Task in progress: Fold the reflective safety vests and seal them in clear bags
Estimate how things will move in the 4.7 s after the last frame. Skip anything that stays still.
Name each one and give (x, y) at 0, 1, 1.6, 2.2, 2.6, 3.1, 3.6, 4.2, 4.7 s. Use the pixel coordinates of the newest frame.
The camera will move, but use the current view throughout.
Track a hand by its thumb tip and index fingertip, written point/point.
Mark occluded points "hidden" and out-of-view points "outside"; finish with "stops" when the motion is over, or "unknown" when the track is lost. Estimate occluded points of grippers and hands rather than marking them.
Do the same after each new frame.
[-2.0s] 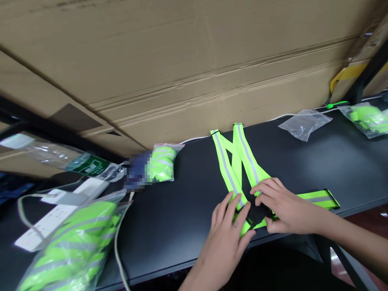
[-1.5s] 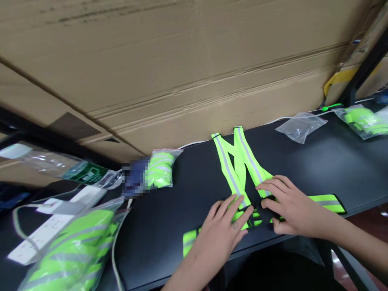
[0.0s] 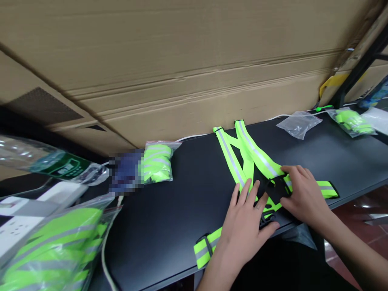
neon green reflective safety vest: (253, 180) (250, 180) (257, 171) (256, 172) (254, 171) (253, 169) (255, 176) (257, 174) (262, 172)
left hand: (280, 223)/(269, 195) (265, 216)/(261, 203) (271, 201)/(269, 191) (273, 202)/(269, 193) (275, 205)/(268, 185) (277, 215)/(267, 177) (262, 218)/(256, 191) (265, 215)/(271, 207) (280, 221)/(276, 200)
right hand: (287, 190)/(281, 171) (281, 197)/(270, 189) (287, 197)/(276, 189) (284, 195)/(275, 187) (280, 201)/(268, 194) (270, 205)/(259, 196) (271, 211)/(268, 197) (279, 208)/(273, 197) (340, 177)/(339, 174)

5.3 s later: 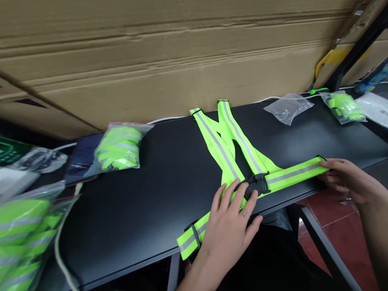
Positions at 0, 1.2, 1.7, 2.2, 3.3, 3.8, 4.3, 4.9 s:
neon green reflective safety vest: (238, 164) (236, 167) (236, 168) (243, 162) (245, 166) (241, 168) (240, 169) (243, 170)
left hand: (260, 213)/(257, 194) (250, 217)/(257, 200) (203, 251)/(204, 227) (237, 193)/(218, 170) (209, 237)/(193, 215) (213, 230)/(201, 212) (197, 241)/(183, 226) (212, 220)/(196, 212)
right hand: (315, 164)/(322, 170) (256, 195)/(249, 186) (245, 212)/(242, 193) (243, 214)/(244, 195) (244, 216)/(244, 194) (244, 214)/(245, 194) (244, 209)/(243, 197) (239, 216)/(242, 195)

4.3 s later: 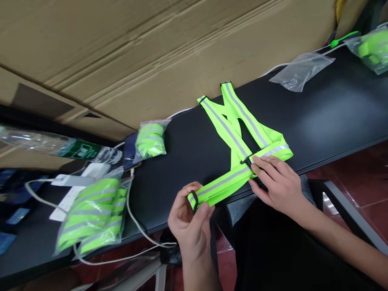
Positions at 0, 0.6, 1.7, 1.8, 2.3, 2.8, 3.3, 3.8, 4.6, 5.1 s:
neon green reflective safety vest: (244, 141) (244, 141) (246, 129) (246, 129) (240, 137) (239, 151) (235, 143) (236, 154) (234, 149) (240, 161)
left hand: (209, 199)/(198, 189) (213, 179)/(202, 175) (273, 152)/(276, 147) (272, 155)/(275, 155) (260, 185)/(259, 162) (243, 195)/(248, 187) (231, 164)/(229, 159) (242, 193)/(240, 176) (227, 164)/(225, 157) (248, 191)/(237, 177)
right hand: (253, 179)/(250, 168) (246, 183)/(249, 166) (255, 189)/(250, 178) (268, 179)/(262, 172) (275, 178)/(266, 156) (279, 179)/(272, 173) (257, 151)/(256, 145) (274, 187)/(266, 169) (244, 147)/(251, 141) (273, 185)/(260, 164)

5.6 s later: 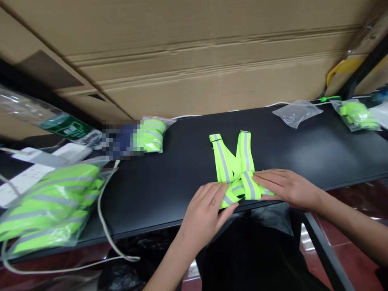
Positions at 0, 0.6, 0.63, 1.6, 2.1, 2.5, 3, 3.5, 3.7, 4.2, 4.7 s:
neon green reflective safety vest: (239, 172) (234, 174) (234, 174) (238, 165) (245, 175) (246, 171) (243, 163) (240, 166) (238, 169) (241, 173) (287, 161)
left hand: (236, 201)/(232, 186) (234, 200)/(230, 186) (234, 201)/(230, 187) (232, 165)/(231, 162) (244, 197)/(239, 178) (239, 172)/(240, 171) (235, 154)/(234, 147) (234, 156)/(234, 153) (234, 158)/(234, 150) (226, 155)/(224, 149) (299, 124)/(287, 104)
right hand: (261, 196)/(253, 181) (262, 187)/(249, 187) (262, 188)/(248, 188) (243, 165)/(243, 157) (259, 190)/(251, 171) (259, 168)/(259, 170) (253, 153)/(243, 147) (245, 166)/(234, 151) (243, 167)/(232, 149) (242, 189)/(238, 162) (284, 170)/(289, 153)

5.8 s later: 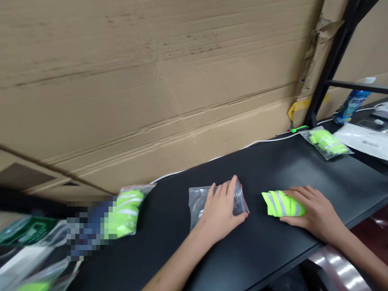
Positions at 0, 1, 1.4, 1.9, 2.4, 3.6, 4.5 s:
neon green reflective safety vest: (284, 204) (246, 208) (238, 209) (237, 215) (238, 211) (222, 209) (198, 201)
clear zip bag: (216, 205) (209, 215) (209, 214) (207, 217) (208, 218) (202, 211) (192, 202)
left hand: (244, 209)/(236, 176) (245, 240)/(236, 189) (248, 231)/(236, 189) (248, 231)/(236, 191) (245, 221)/(238, 193) (225, 222)/(226, 195) (211, 201)/(212, 187)
right hand: (281, 215)/(282, 193) (243, 222)/(246, 198) (232, 217)/(236, 199) (252, 213)/(234, 197) (245, 206)/(243, 189) (223, 216)/(231, 200) (204, 194)/(192, 184)

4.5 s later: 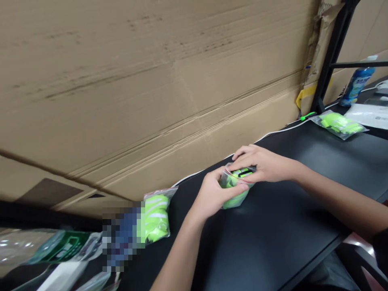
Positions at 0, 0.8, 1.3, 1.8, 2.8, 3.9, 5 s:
neon green reflective safety vest: (235, 188) (238, 193) (234, 195) (237, 195) (243, 197) (251, 203) (260, 215)
clear zip bag: (234, 187) (235, 192) (231, 194) (233, 193) (240, 196) (247, 202) (255, 213)
left hand: (248, 185)/(242, 174) (232, 169)/(234, 167) (226, 167)/(228, 167) (227, 166)/(231, 167) (234, 169)/(237, 169) (238, 173)/(242, 174) (241, 175)/(247, 185)
right hand: (239, 181)/(226, 173) (246, 167)/(248, 170) (245, 165)/(245, 167) (245, 161)/(250, 167) (245, 166)/(248, 171) (245, 173)/(249, 178) (244, 178)/(259, 180)

